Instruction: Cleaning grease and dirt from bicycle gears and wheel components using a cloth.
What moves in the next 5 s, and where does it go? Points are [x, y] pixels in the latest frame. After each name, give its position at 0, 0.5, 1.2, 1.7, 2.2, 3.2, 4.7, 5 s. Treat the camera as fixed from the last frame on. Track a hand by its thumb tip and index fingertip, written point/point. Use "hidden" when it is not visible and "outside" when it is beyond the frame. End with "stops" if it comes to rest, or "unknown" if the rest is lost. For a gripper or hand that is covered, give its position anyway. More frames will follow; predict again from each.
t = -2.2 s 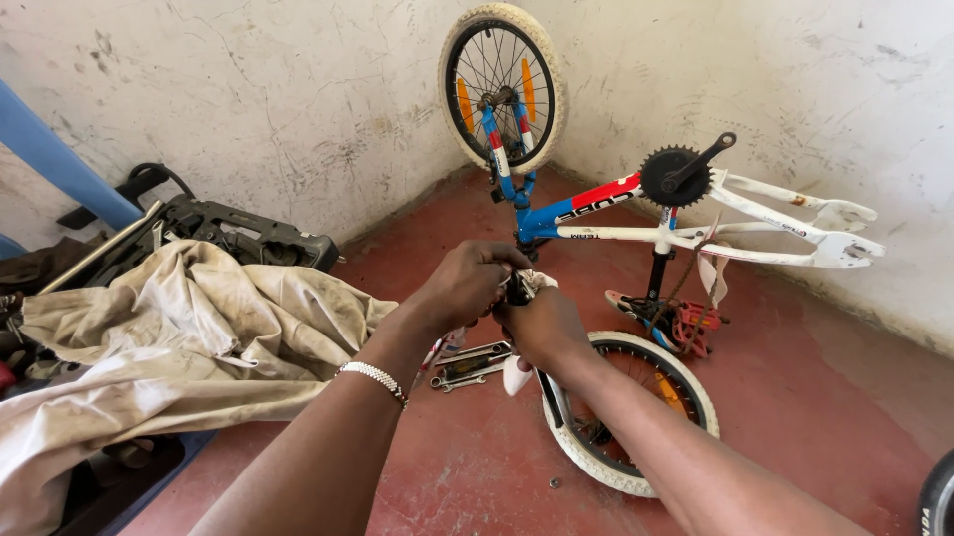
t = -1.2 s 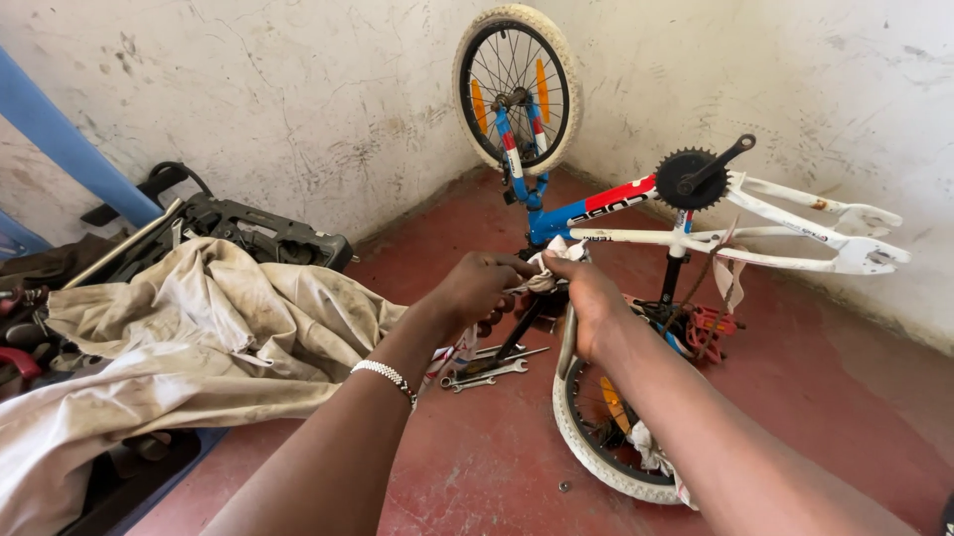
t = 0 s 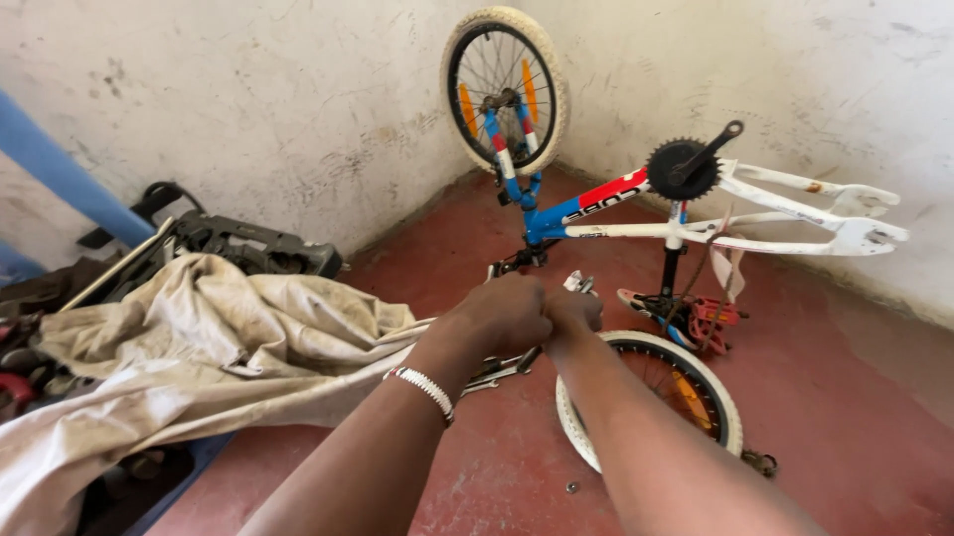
large beige cloth: [216, 354] [246, 322] [109, 374] hidden hidden hidden hidden hidden
metal cutting pliers: [563, 316] [666, 307] [636, 322] [607, 419] [421, 464] [430, 449] stops
white cloth piece with printed logo: [575, 284] [684, 271] [581, 285] [546, 319] [557, 353] [626, 422] [746, 426] [849, 441]
left hand: [538, 328]/[521, 335] [411, 164]/[413, 173] [529, 274]/[548, 318] [530, 294]/[540, 298] [546, 313]/[543, 316] [600, 375]/[607, 380] [691, 407]/[676, 388] [796, 389]/[787, 372]
right hand: [569, 299]/[575, 302] [659, 285]/[671, 281] [608, 306]/[590, 312] [600, 403]/[602, 412] [474, 462]/[466, 465] [654, 396]/[639, 392] [835, 422]/[821, 419] outside

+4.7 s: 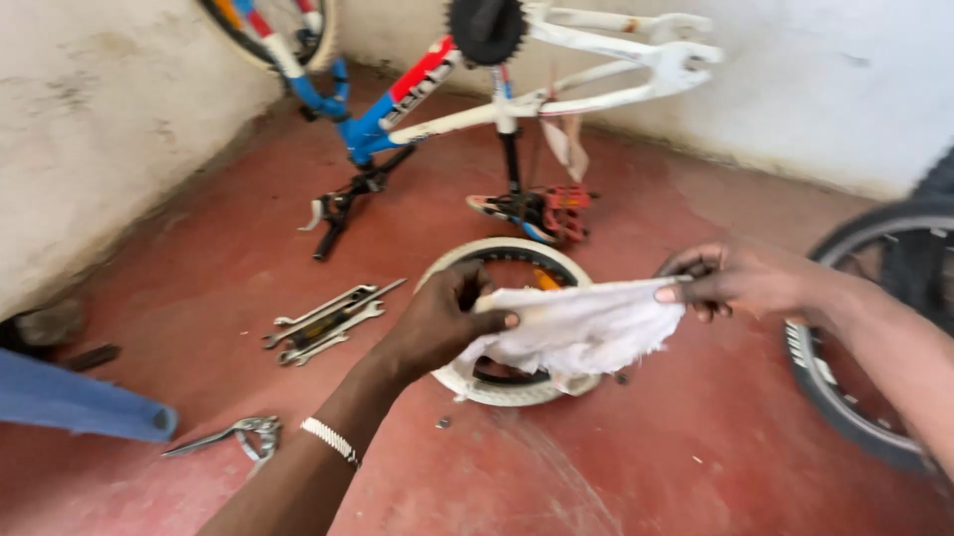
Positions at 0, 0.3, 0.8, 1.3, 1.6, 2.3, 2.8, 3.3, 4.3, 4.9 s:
white cloth piece with printed logo: [574, 328] [696, 314] [764, 357] [735, 432] [716, 428] [700, 416] [726, 433] [734, 425] stops
toothed metal sprocket: [617, 361] [617, 361] [617, 361] [617, 361] [617, 361] [617, 361] [617, 361] [619, 360] [742, 382] [726, 364]
left hand: [509, 323]/[491, 305] [623, 272]/[613, 255] [671, 363]/[679, 360] [649, 482]/[636, 481] [594, 426]/[590, 427] [560, 423]/[566, 401] [654, 496]/[654, 444] [647, 496]/[652, 440] stops
right hand: [666, 297]/[657, 298] [809, 258]/[807, 256] [805, 428]/[799, 418] [789, 519]/[793, 502] [732, 475]/[723, 469] [666, 432]/[679, 396] [697, 391]/[700, 372] [634, 353]/[633, 358] [757, 406]/[754, 400] [744, 381]/[744, 376]

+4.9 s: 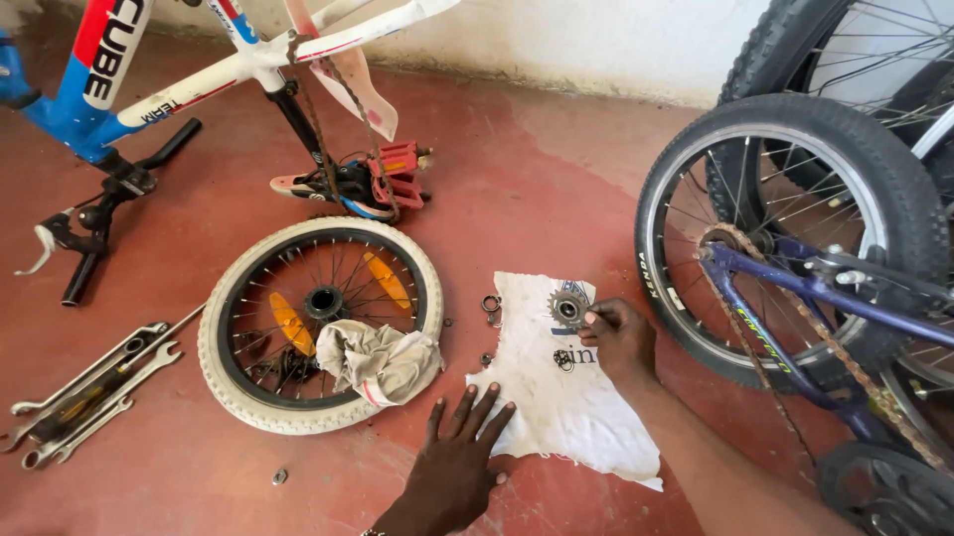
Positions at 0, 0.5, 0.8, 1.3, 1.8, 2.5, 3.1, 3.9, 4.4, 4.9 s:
detached white-tyred bicycle wheel: [324, 316] [324, 316] [324, 316] [324, 316] [324, 316] [324, 316] [324, 316] [322, 319] [321, 312] [367, 304]
crumpled stained rag: [379, 362] [379, 362] [379, 362] [379, 362] [379, 362] [379, 362] [379, 362] [379, 362] [383, 341] [455, 304]
thin dark metal ring: [490, 304] [490, 304] [490, 307] [493, 322] [548, 343] [559, 350] hidden hidden hidden hidden
small dark cone nut: [486, 359] [486, 359] [486, 359] [486, 359] [489, 359] [492, 365] [526, 407] [513, 399] stops
small dark cone nut: [495, 323] [495, 323] [495, 323] [495, 323] [495, 323] [495, 323] [501, 321] [530, 396] stops
left hand: [501, 473]/[508, 406] [501, 477]/[508, 408] [507, 478]/[508, 411] [506, 480]/[508, 410] [485, 384]/[489, 378] [492, 379]/[490, 371] [511, 403]/[514, 397] [260, 377]/[250, 408] [257, 371]/[242, 401] [337, 364]/[336, 366]
right hand: [589, 319]/[589, 314] [563, 307]/[568, 298] [505, 315]/[492, 312] [500, 306]/[495, 298] [553, 334]/[544, 332] [553, 350]/[550, 346] [511, 336]/[509, 331] [423, 375]/[440, 357] [428, 345]/[453, 339] [499, 312]/[489, 324]

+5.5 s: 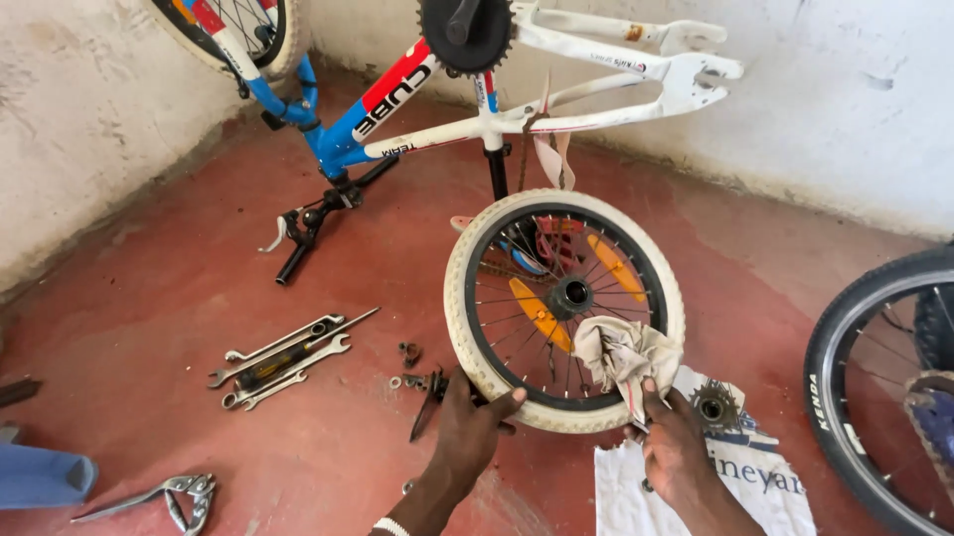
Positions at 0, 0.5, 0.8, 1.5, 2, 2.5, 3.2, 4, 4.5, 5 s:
detached white-tyred bicycle wheel: [566, 305] [566, 286] [577, 293] [556, 288] stops
crumpled stained rag: [629, 357] [619, 340] [630, 346] [612, 348] stops
hub axle with brake arm: [432, 386] [432, 386] [432, 386] [426, 399] [422, 415] [502, 442] [685, 493] [675, 509] [661, 511] [650, 490]
small black brake shoe: hidden hidden hidden hidden hidden hidden [443, 431] [443, 431] [443, 431] [429, 417]
left hand: [516, 395]/[500, 372] [503, 367]/[499, 368] [483, 365]/[482, 368] [412, 402]/[418, 390] [414, 413]/[418, 416] [469, 422]/[470, 421] [624, 473]/[623, 469] [624, 497]/[620, 493] [614, 496]/[612, 494] [451, 437]/[452, 435]
right hand: [650, 383]/[637, 384] [638, 357]/[632, 356] [626, 358]/[658, 365] [500, 423]/[502, 391] [497, 416]/[493, 395] [568, 432]/[569, 419] [724, 488]/[726, 474] [730, 528]/[729, 510] [727, 528]/[722, 514] [594, 441]/[596, 447]

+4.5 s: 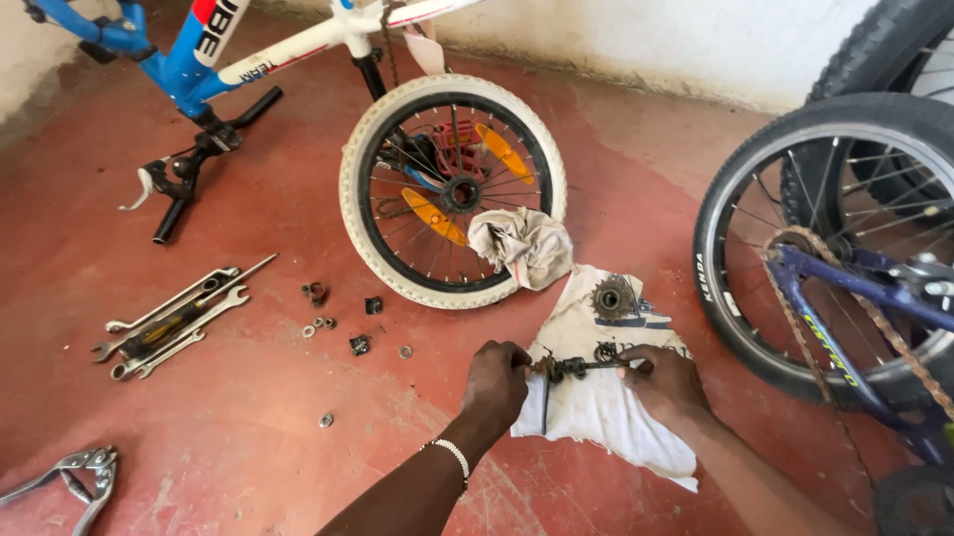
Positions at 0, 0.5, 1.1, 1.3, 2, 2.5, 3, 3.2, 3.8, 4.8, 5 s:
crumpled stained rag: [520, 246] [520, 246] [520, 246] [520, 246] [520, 246] [520, 246] [520, 246] [520, 246] [482, 201] [468, 235] [470, 232]
hub axle with brake arm: [566, 368] [541, 354] stops
small black brake shoe: [359, 344] [344, 329] [354, 335] [357, 339] [385, 332] [513, 339] [544, 334] stops
small black brake shoe: [373, 305] [373, 305] [373, 305] [363, 300] [413, 308] [560, 321] [574, 336] [559, 335] stops
left hand: [526, 365]/[526, 364] [369, 343]/[372, 342] [352, 339]/[344, 337] [359, 344]/[348, 338] [384, 334]/[373, 332] [510, 341]/[496, 327] [551, 336]/[537, 326] [526, 316]/[518, 313] [435, 251]/[445, 262] [442, 254]/[429, 260] [437, 235]/[424, 187]
right hand: [626, 372]/[623, 363] [498, 318]/[503, 325] [365, 305]/[368, 285] [368, 302]/[372, 288] [410, 311]/[420, 304] [560, 327]/[570, 321] [581, 329]/[586, 313] [568, 296]/[572, 293] [502, 189]/[509, 183] [490, 221]/[498, 232] [470, 211]/[484, 203]

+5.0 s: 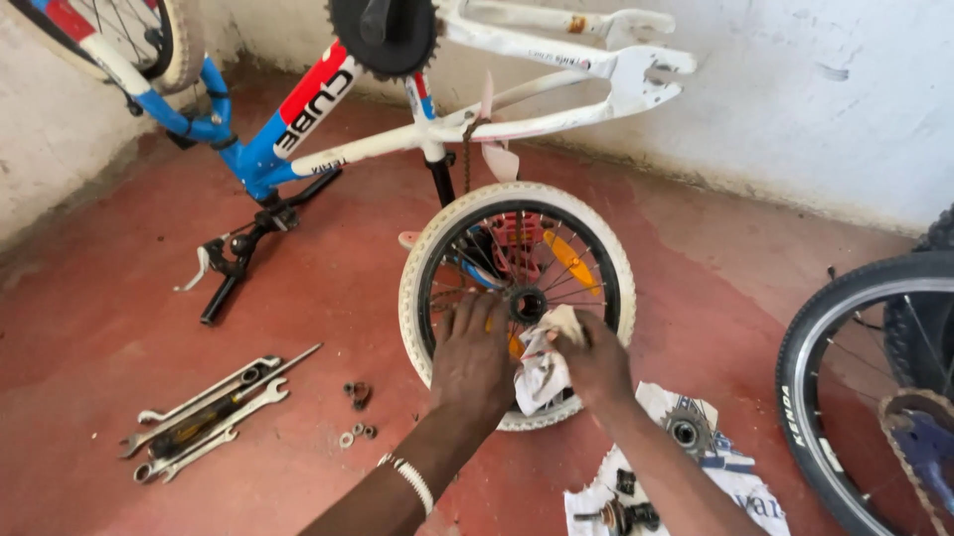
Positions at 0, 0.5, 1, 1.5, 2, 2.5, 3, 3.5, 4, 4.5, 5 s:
detached white-tyred bicycle wheel: [520, 305] [494, 293] [264, 466] [227, 432] [302, 384] [363, 370] [319, 343] [327, 361] [336, 390] [340, 355] [315, 336]
crumpled stained rag: [546, 357] [530, 352] [564, 478] outside [393, 438] [463, 524] outside [491, 474] outside [477, 522] outside
left hand: [513, 364]/[505, 311] [498, 358]/[483, 283] outside/[212, 478] outside/[176, 440] [283, 440]/[284, 383] [381, 429]/[373, 380] [352, 397]/[296, 341] [356, 417]/[299, 354] [362, 445]/[329, 386] [354, 439]/[342, 367] [338, 413]/[293, 345]
right hand: [548, 333]/[561, 321] [536, 330]/[545, 314] [591, 478]/[593, 382] outside [398, 453]/[382, 406] [452, 342]/[444, 369] [479, 460]/[473, 416] [487, 403]/[503, 351] [420, 403]/[444, 339] [456, 333]/[482, 360] [439, 453]/[441, 396]

